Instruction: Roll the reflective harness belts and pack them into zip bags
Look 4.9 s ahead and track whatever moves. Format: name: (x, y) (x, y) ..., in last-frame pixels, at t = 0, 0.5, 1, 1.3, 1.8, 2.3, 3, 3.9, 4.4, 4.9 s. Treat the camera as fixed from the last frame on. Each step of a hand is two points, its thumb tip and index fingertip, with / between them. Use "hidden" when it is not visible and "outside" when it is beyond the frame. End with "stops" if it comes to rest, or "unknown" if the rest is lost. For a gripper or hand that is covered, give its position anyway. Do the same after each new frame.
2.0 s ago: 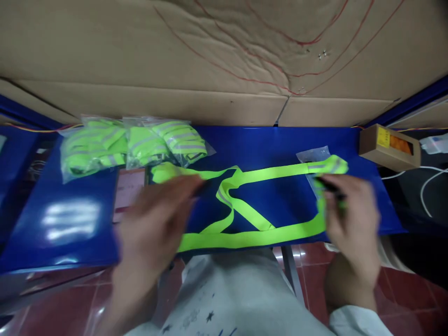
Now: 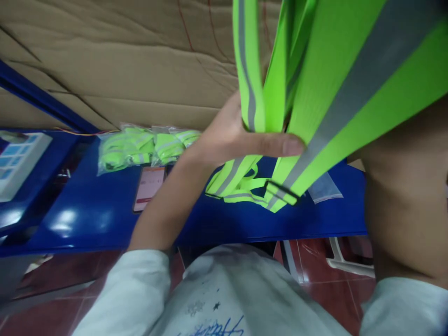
neon green reflective harness belt: (287, 117) (292, 171) (245, 194) (234, 193) (236, 190) (221, 193) (231, 186) (227, 183) (231, 183) (227, 187)
left hand: (307, 137)/(302, 105) (293, 222)/(296, 213) (242, 226)/(236, 228) (234, 221)/(233, 213) (221, 225)/(216, 200) (286, 203)/(286, 169) (248, 175)/(258, 165) (280, 174)/(277, 156) (285, 184)/(275, 160) (279, 182)/(281, 166)

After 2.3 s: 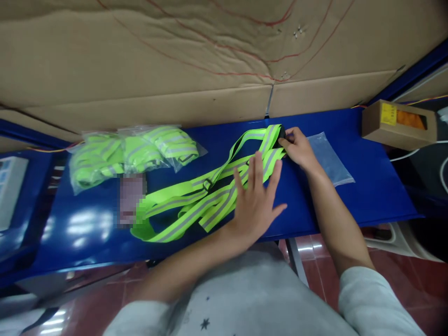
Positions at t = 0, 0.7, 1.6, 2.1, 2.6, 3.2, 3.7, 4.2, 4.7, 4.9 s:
neon green reflective harness belt: (210, 193) (218, 186) (213, 182) (219, 181) (214, 188) (225, 188) (220, 190) (223, 190) (228, 186) (225, 189)
left hand: (280, 202)/(276, 162) (235, 171)/(247, 156) (275, 163)/(270, 141) (282, 175)/(269, 147) (273, 174)/(274, 154) (283, 178)/(279, 156) (277, 179)/(272, 158) (277, 179)/(266, 161) stops
right hand: (279, 141)/(283, 137) (289, 143)/(282, 138) (286, 147)/(285, 144) (300, 143)/(293, 138) (281, 156)/(280, 147) (289, 146)/(295, 137) (280, 155)/(273, 144) (273, 156)/(280, 141) (278, 151)/(277, 144) (271, 160)/(268, 158)

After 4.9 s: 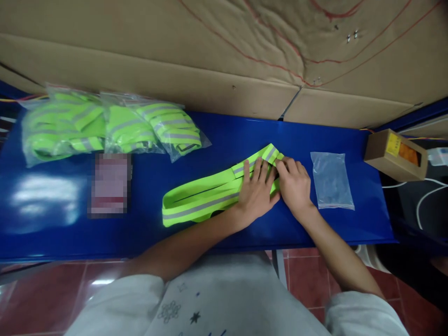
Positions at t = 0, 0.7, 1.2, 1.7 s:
left hand: (281, 190)/(275, 166) (274, 199)/(269, 170) (271, 200)/(257, 171) (264, 199)/(247, 167)
right hand: (280, 169)/(276, 165) (273, 166)/(279, 153) (264, 177)/(256, 159) (257, 172)/(266, 160)

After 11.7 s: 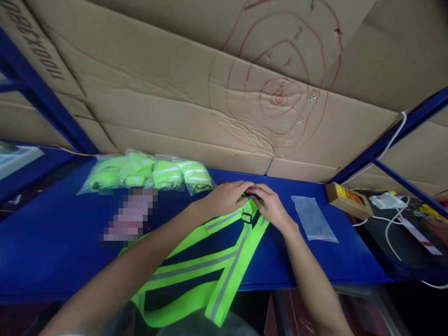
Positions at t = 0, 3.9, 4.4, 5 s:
neon green reflective harness belt: (214, 252) (233, 192) (227, 209) (223, 210)
left hand: (250, 201)/(258, 189) outside/(56, 82) (18, 53)/(87, 78) (74, 64)/(117, 89)

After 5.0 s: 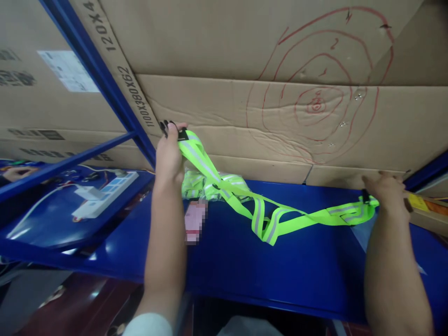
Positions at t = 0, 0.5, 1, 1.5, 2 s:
neon green reflective harness belt: (266, 219) (279, 218) (269, 220) (267, 222) (273, 223)
left hand: (169, 116)/(187, 125) (226, 130)/(248, 128) (190, 121)/(207, 125) (188, 132)/(194, 143) (251, 145)/(255, 149)
right hand: (363, 173)/(376, 170) (233, 207)/(238, 195) (243, 201)/(251, 198) (245, 209)/(254, 205) (261, 184)/(260, 169)

